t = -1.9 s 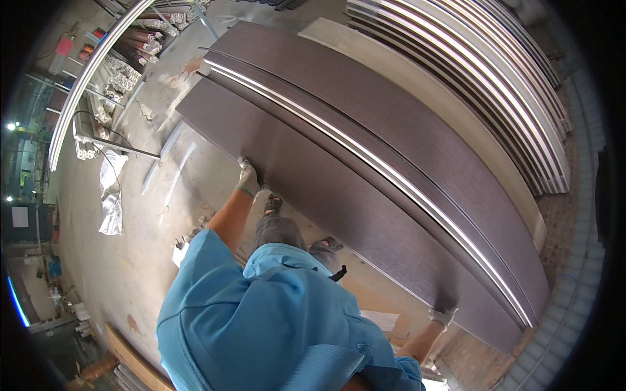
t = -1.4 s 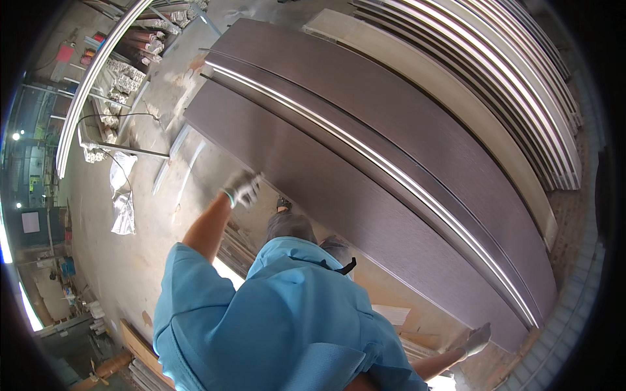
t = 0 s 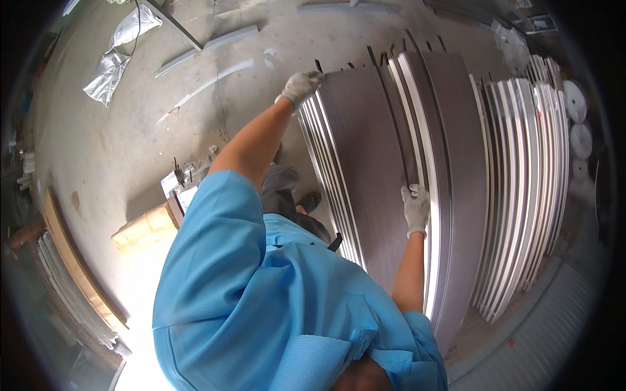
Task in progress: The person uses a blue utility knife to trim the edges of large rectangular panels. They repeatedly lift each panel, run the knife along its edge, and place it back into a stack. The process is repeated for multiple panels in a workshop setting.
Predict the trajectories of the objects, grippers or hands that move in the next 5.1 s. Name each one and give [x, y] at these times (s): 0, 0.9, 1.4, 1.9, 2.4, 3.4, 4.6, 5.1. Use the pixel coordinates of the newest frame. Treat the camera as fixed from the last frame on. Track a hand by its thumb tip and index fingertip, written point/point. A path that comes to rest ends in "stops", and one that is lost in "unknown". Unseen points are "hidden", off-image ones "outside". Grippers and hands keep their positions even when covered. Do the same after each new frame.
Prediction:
long dark wood-grain panel: [370, 191] [463, 60] [463, 60] [463, 60] [463, 60] [463, 60] hidden hidden
black rubber seal strip: [138, 22] [138, 22] [138, 22] outside outside outside outside hidden
left hand: [323, 78]/[319, 75] [197, 14]/[201, 18] outside outside outside outside outside unknown
right hand: [403, 186]/[412, 185] [324, 88]/[330, 91] outside outside unknown

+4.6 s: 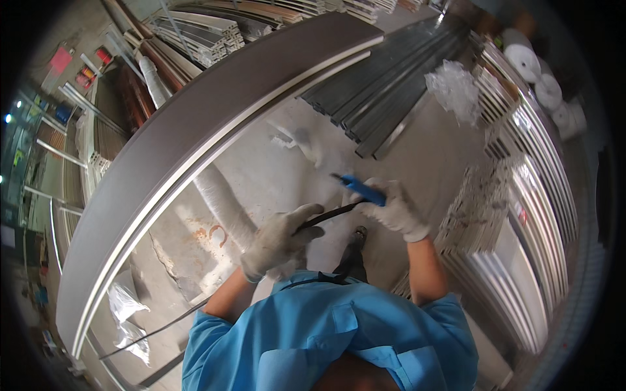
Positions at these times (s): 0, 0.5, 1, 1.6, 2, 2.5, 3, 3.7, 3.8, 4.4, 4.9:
black rubber seal strip: [217, 295] [230, 222] [189, 101] [196, 157] [223, 116] [240, 95] [256, 93] [271, 85] [269, 84] [256, 82] [239, 122]
blue utility knife: [362, 189] [409, 114] [377, 1] [347, 5] [347, 8] [346, 11] [346, 15] [352, 9] [359, 4] outside [330, 12]
left hand: [318, 232]/[320, 215] [314, 145]/[313, 135] [273, 28]/[275, 20] [292, 37]/[291, 34] [293, 37]/[296, 37] [324, 30]/[311, 30] [339, 32]/[324, 30] [350, 30]/[336, 24] [349, 31]/[336, 24] [334, 8]/[328, 6] [243, 81]/[241, 71]
right hand: [357, 209]/[357, 201] [405, 132]/[404, 129] [373, 19]/[370, 17] [347, 19]/[346, 19] [348, 23]/[345, 23] [347, 25]/[344, 25] [346, 28]/[343, 29] [353, 14]/[348, 19] [356, 7]/[350, 11] outside [334, 18]/[325, 15]

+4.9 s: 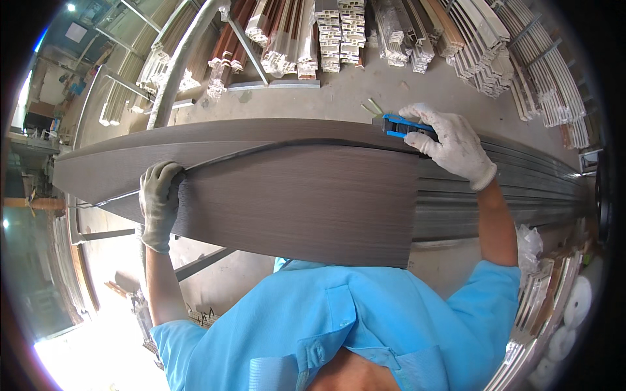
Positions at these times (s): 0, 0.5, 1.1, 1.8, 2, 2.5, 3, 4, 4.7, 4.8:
black rubber seal strip: [220, 158] [186, 136] [208, 128] [205, 133] [201, 132] [126, 157] [132, 140] [124, 140] [142, 123] [142, 123]
blue utility knife: [406, 127] [407, 133] [364, 131] [448, 139] [414, 125] [215, 123] [231, 121] [129, 132] [149, 120] [148, 120]
left hand: [179, 174]/[180, 161] [173, 135]/[174, 126] [190, 127]/[186, 131] [186, 128]/[182, 134] [186, 126]/[182, 131] [183, 130]/[188, 128] [111, 141]/[112, 139] [119, 136]/[116, 141] [120, 135]/[118, 135] [120, 134]/[118, 134]
right hand: [406, 140]/[407, 115] [406, 145]/[405, 125] [363, 141]/[356, 123] [443, 148]/[439, 132] [414, 136]/[412, 119] [224, 129]/[223, 118] [234, 129]/[236, 115] [128, 137]/[134, 128] [149, 129]/[152, 118] [147, 128]/[150, 118]

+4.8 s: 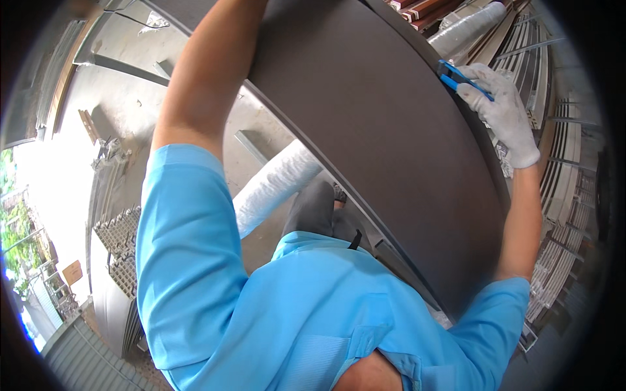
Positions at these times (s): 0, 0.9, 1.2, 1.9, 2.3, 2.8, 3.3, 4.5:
black rubber seal strip: [403, 28] outside outside outside outside outside outside outside
blue utility knife: [463, 80] [484, 116] [471, 116] outside [384, 17] outside outside outside
right hand: [459, 90]/[458, 74] [478, 119]/[487, 108] [469, 117]/[480, 109] outside [372, 15]/[388, 16] outside outside outside

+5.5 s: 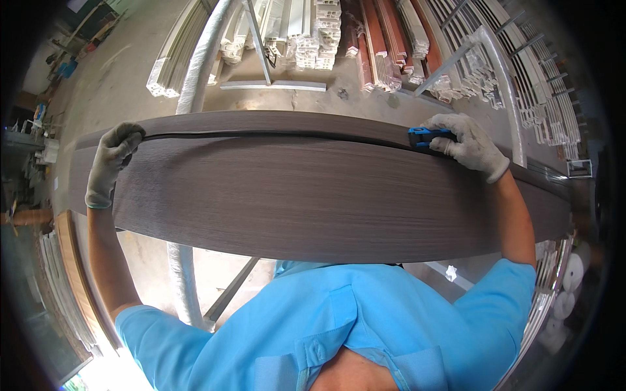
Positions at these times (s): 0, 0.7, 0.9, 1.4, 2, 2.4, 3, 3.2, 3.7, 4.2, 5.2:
black rubber seal strip: [313, 135] [332, 143] [323, 140] [289, 133] [224, 124] [218, 130] [204, 128] [209, 131] [150, 131] [175, 121] [208, 125]
blue utility knife: [430, 138] [433, 144] [390, 133] [226, 114] [248, 112] [227, 117] [205, 112] [257, 114] [170, 112] stops
left hand: [138, 139]/[140, 139] [148, 127]/[148, 125] [150, 127]/[148, 128] [150, 122]/[150, 126] [84, 155]/[84, 152] [105, 132]/[105, 132] [105, 134]/[105, 133] [106, 135]/[105, 133] [79, 202]/[83, 199] [68, 150]/[70, 148] [78, 149]/[79, 145]
right hand: [430, 144]/[429, 126] [431, 152]/[429, 135] [391, 140]/[388, 125] [229, 122]/[237, 114] [246, 122]/[248, 104] [229, 122]/[226, 105] [204, 119]/[207, 109] [250, 124]/[250, 108] [169, 119]/[171, 105] [166, 122]/[171, 106] [172, 126]/[171, 107]

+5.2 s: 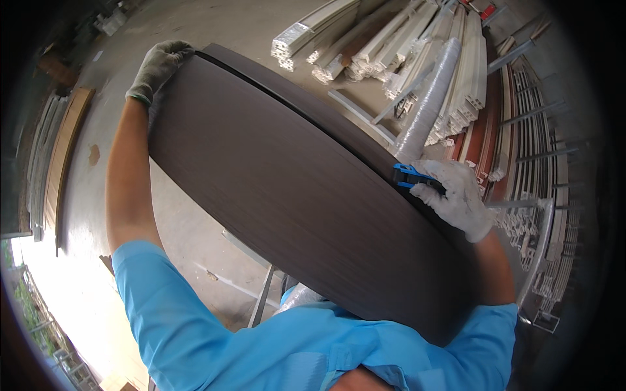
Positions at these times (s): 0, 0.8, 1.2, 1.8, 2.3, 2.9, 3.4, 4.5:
black rubber seal strip: [377, 171] [344, 124] [334, 105] [377, 146] [363, 151] [337, 117] [316, 107] [319, 103]
blue utility knife: [416, 180] [286, 73] [240, 47] [276, 69] [408, 170] outside [218, 43] [240, 49]
left hand: [187, 53]/[190, 48] [196, 43]/[193, 44] [196, 46]/[195, 47] [189, 47]/[186, 46] [184, 48]/[182, 50] [175, 67]/[174, 68] [169, 69]/[167, 75] [166, 80]/[170, 76]
right hand: [413, 192]/[421, 170] [280, 82]/[289, 67] [235, 55]/[249, 42] [278, 80]/[290, 70] [404, 179]/[407, 161] outside [246, 17]/[259, 15] [248, 52]/[253, 37]

